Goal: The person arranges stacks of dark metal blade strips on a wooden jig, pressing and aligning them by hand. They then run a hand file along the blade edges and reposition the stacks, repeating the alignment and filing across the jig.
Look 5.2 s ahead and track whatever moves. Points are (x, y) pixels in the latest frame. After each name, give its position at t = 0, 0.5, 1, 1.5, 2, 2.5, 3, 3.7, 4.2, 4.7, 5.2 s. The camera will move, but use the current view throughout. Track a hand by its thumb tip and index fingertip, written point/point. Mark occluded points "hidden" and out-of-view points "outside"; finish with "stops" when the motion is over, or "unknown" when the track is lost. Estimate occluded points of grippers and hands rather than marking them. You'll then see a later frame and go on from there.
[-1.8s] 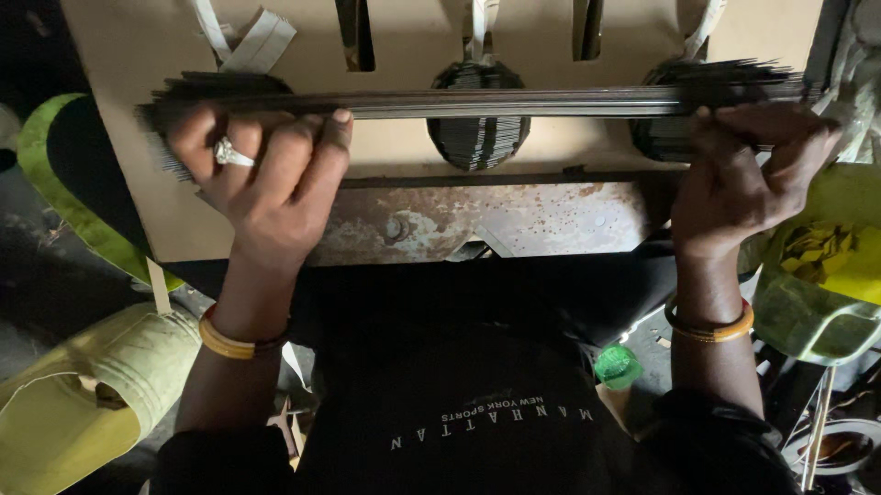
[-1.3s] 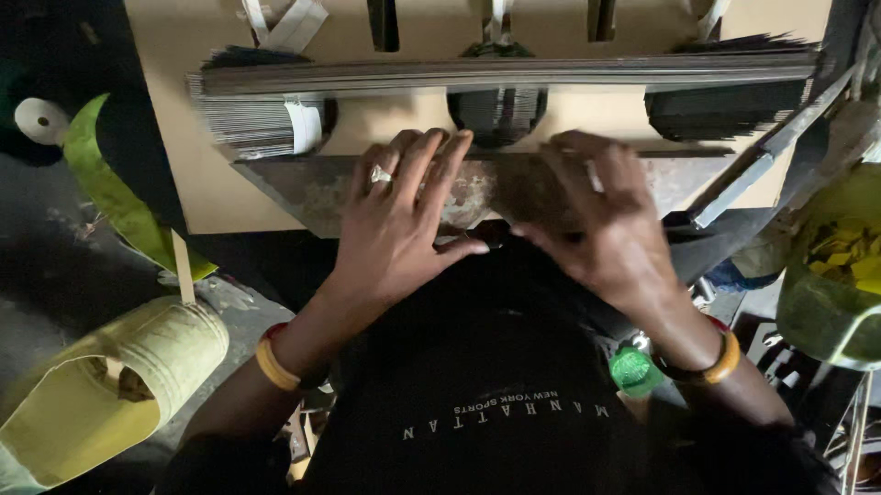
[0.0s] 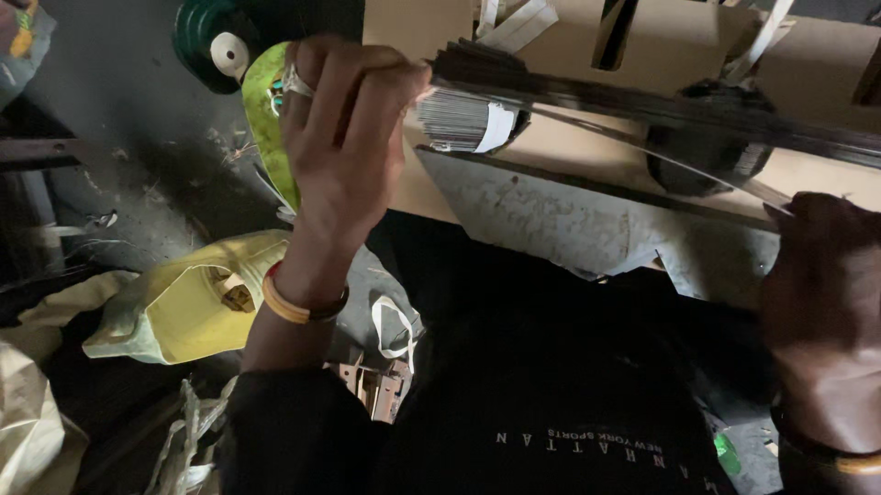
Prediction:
rusty notched metal strip: (647, 151) (649, 150) (677, 150) (679, 135) (699, 129) (716, 140) (756, 153) (780, 158) (785, 151) (796, 148) (785, 145)
left hand: (422, 83)/(411, 86) (397, 80)/(386, 75) (393, 105)/(396, 98) (427, 101)/(416, 95) (651, 125)/(666, 121) (673, 125)/(667, 121) (681, 142)/(689, 124) (691, 134)/(707, 126) (700, 135)/(709, 126) (716, 123)/(719, 116) (706, 129)/(714, 116)
right hand: (793, 237)/(802, 214) (755, 185)/(771, 182) (805, 192)/(842, 184) (801, 171)/(830, 177) (823, 152)/(844, 169) (821, 156)/(827, 173) outside unknown

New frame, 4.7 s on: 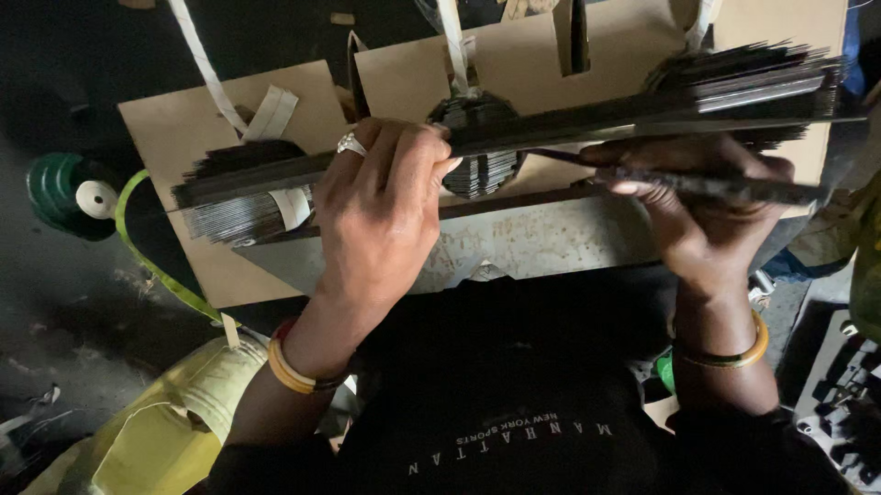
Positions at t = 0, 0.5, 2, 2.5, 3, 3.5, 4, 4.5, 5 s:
rusty notched metal strip: (496, 151) (492, 147) (488, 114) (480, 118) (447, 149) (451, 144) (455, 143) (461, 137) hidden
flat metal hand file: (709, 186) (696, 203) hidden hidden hidden hidden hidden hidden (780, 186)
left hand: (450, 145)/(433, 146) (451, 150)/(435, 145) (297, 209)/(292, 209) (272, 237)/(269, 220) (277, 198)/(259, 183) (254, 182)/(245, 184) (274, 178)/(273, 174) (282, 183)/(283, 183) (445, 261)/(408, 195)
right hand: (641, 172)/(651, 156) (634, 192)/(647, 185) (737, 166)/(717, 151) (661, 154)/(652, 141) (628, 145)/(646, 112) (651, 101)/(648, 115) (663, 104)/(662, 117) (677, 111)/(679, 119) (550, 229)/(569, 166)

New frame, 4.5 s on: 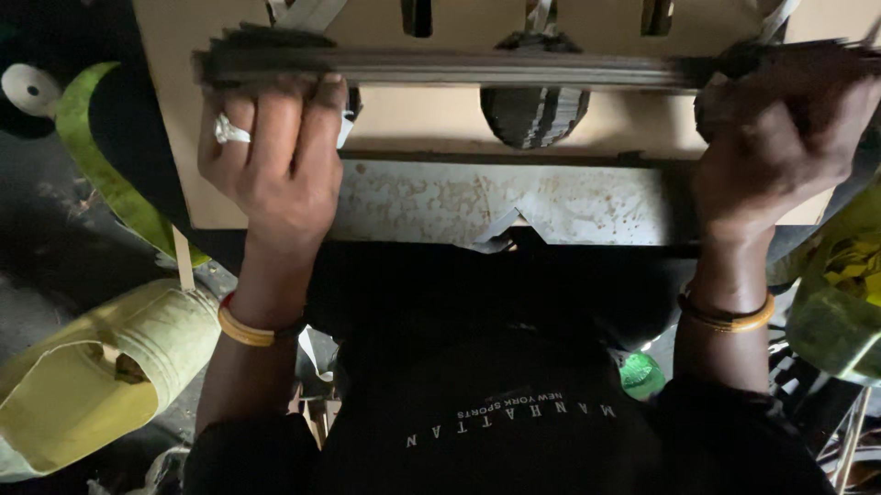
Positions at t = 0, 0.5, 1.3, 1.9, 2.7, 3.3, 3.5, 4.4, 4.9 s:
mottled grey notched metal strip: (520, 191) (523, 198) (542, 223) (588, 151) (607, 108) (574, 85) (566, 84) (594, 81) (589, 78)
flat metal hand file: hidden (782, 190) (782, 190) (782, 190) (782, 190) (782, 190) (782, 190) (782, 190) (856, 180)
left hand: (329, 88)/(331, 87) (474, 212)/(457, 131) (487, 240)/(491, 183) (542, 154)/(566, 136) (583, 86)/(619, 65) (545, 75)/(573, 63) (552, 66)/(570, 62) (527, 80)/(540, 61) (531, 71)/(523, 58)
right hand: (728, 97)/(733, 102) (582, 195)/(622, 131) (550, 234)/(601, 204) outside outside outside outside/(871, 97) outside (836, 184)/(826, 174)

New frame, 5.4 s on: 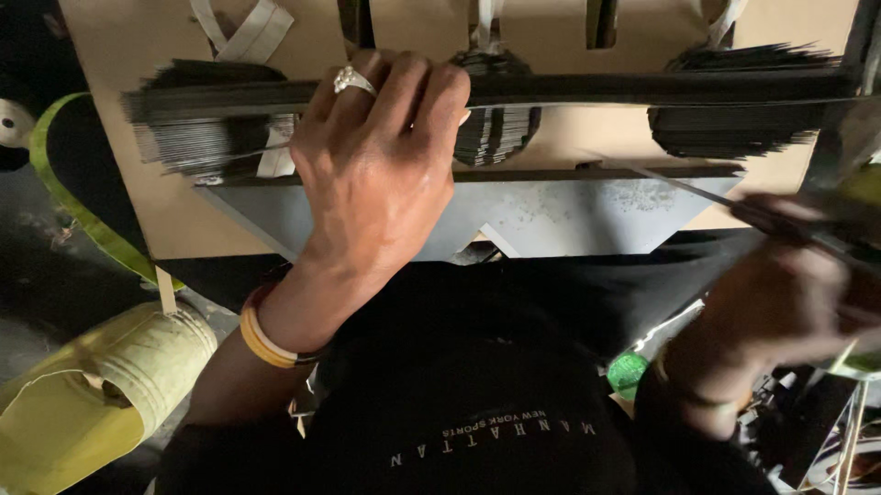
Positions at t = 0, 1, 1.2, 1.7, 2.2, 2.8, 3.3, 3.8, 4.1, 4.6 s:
speckled grey notched metal strip: (485, 206) (485, 206) (485, 206) (485, 206) (485, 206) (485, 206) (485, 206) (485, 206) (481, 212) (503, 218)
flat metal hand file: (805, 234) (812, 256) (782, 249) (716, 233) (716, 233) (716, 233) (716, 233) (716, 233) (716, 233) hidden
left hand: (450, 87)/(443, 76) (447, 89)/(443, 80) (447, 102)/(442, 91) (347, 111)/(360, 102) (337, 110)/(332, 122) (310, 109)/(311, 118) (310, 102)/(309, 124) (466, 255)/(433, 165) (464, 250)/(442, 178) (469, 243)/(461, 201)
right hand: (796, 239)/(849, 240) (778, 279)/(788, 264) unknown

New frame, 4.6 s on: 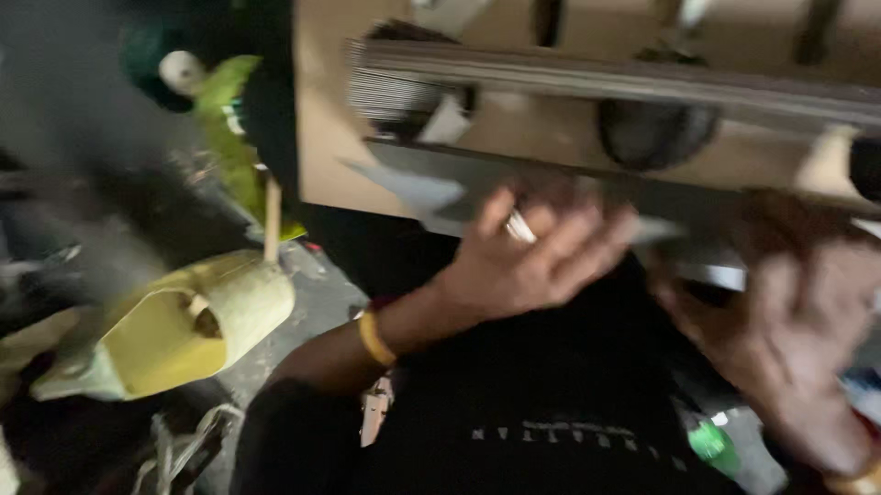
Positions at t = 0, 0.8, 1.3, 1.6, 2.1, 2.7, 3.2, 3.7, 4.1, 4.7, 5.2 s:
speckled grey notched metal strip: (647, 231) (584, 112) (600, 108) (596, 98) (590, 94) (579, 96) (574, 84) (586, 100) (592, 97) (648, 100) (662, 101)
left hand: (599, 250)/(613, 203) (330, 47)/(319, 50) (316, 49)/(307, 57) (327, 54)/(316, 57) (292, 56)/(232, 36) (349, 80)/(348, 82) (348, 86)/(351, 90) (348, 90)/(350, 89) (351, 84)/(340, 81) (414, 85)/(384, 77) (590, 101)/(606, 67)
right hand: (669, 270)/(749, 222) (749, 185)/(744, 178) (729, 156)/(728, 147) (755, 142)/(746, 124) (755, 142)/(741, 131) (739, 164)/(739, 161) (735, 137)/(726, 131) (741, 132)/(733, 120) (726, 144)/(726, 133) (779, 143)/(813, 122) (795, 128)/(840, 115)

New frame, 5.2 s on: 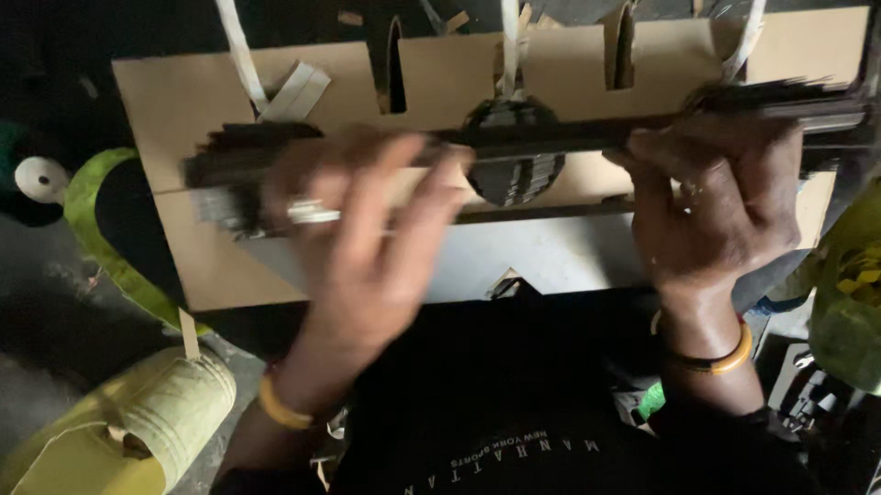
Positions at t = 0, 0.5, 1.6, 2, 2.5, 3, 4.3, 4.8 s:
speckled grey notched metal strip: (502, 155) (527, 144) (511, 160) (512, 157) (518, 151) hidden hidden hidden
plain grey notched metal strip: (509, 247) (509, 247) (509, 247) (509, 247) (509, 247) (513, 243) (543, 184) (548, 177)
left hand: (441, 167)/(439, 142) (501, 143)/(513, 134) (332, 170)/(325, 186) (349, 174)/(342, 178) (331, 171)/(341, 183) (500, 297)/(478, 212) (502, 185)/(577, 166) (502, 175)/(579, 147)
right hand: (618, 153)/(642, 143) (638, 130)/(643, 142) (681, 148)/(676, 153) (694, 145)/(688, 155) (676, 143)/(675, 156) (542, 293)/(572, 205) outside outside

